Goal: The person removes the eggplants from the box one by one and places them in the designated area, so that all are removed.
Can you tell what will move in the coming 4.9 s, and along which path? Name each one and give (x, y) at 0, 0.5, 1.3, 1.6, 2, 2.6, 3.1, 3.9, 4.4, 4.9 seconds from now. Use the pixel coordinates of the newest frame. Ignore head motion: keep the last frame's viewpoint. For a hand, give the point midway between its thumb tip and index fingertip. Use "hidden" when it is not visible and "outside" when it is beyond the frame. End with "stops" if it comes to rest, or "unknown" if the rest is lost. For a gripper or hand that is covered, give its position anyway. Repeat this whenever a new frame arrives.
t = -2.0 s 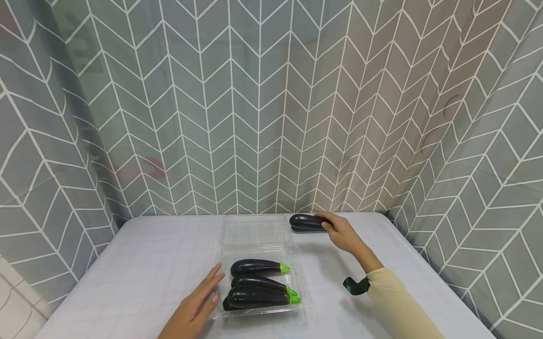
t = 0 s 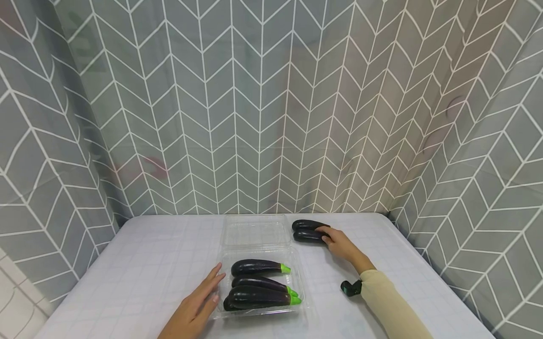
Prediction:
right hand: (319, 235) (318, 235) (317, 238) (318, 236) (318, 235) (318, 230) (307, 226) (281, 241) (266, 259) (263, 269)

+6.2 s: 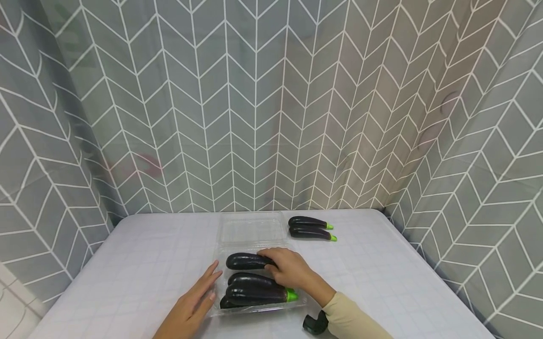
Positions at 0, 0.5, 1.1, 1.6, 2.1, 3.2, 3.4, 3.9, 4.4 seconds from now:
left hand: (215, 285) (216, 286) (217, 285) (216, 285) (216, 285) (213, 294) stops

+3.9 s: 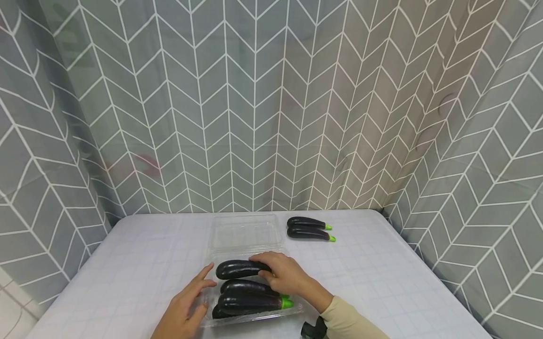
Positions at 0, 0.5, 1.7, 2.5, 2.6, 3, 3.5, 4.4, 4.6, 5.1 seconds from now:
dark purple eggplant: (244, 268) (244, 265) (276, 239) (296, 234) (298, 233) (304, 233) (308, 236) (310, 240) stops
right hand: (251, 269) (251, 265) (284, 241) (302, 236) (305, 236) (311, 235) (315, 237) (316, 239) stops

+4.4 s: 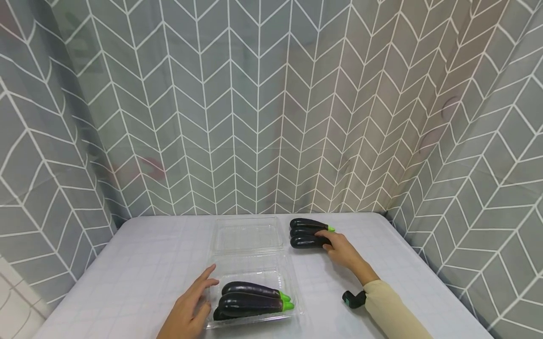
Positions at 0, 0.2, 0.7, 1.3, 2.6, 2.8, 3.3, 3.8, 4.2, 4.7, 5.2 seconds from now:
right hand: (319, 242) (319, 242) (320, 244) (321, 244) (317, 242) (314, 240) (301, 239) (287, 248) (270, 263) (258, 279) (249, 302)

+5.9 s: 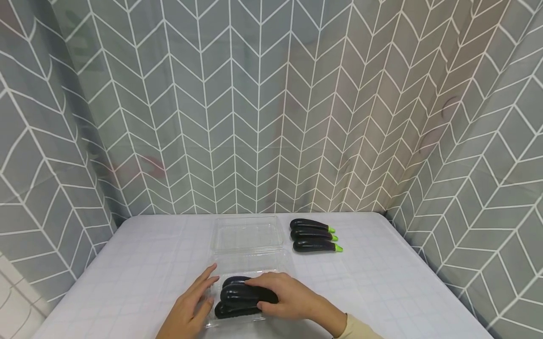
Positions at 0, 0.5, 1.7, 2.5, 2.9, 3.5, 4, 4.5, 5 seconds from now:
dark purple eggplant: (254, 295) (254, 291) (257, 286) (259, 281) (266, 274) (283, 267) (295, 261) (305, 256) (312, 253)
right hand: (248, 297) (250, 295) (252, 288) (255, 283) (263, 276) (280, 271) (292, 265) (303, 260) (311, 256)

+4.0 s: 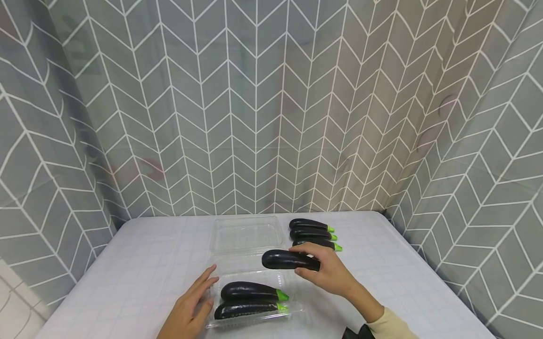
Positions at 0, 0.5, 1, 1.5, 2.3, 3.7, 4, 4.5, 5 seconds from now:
dark purple eggplant: (294, 261) (304, 256) (311, 252) (315, 250) (318, 253) stops
right hand: (291, 264) (302, 259) (310, 256) (314, 253) (317, 255) (319, 259) stops

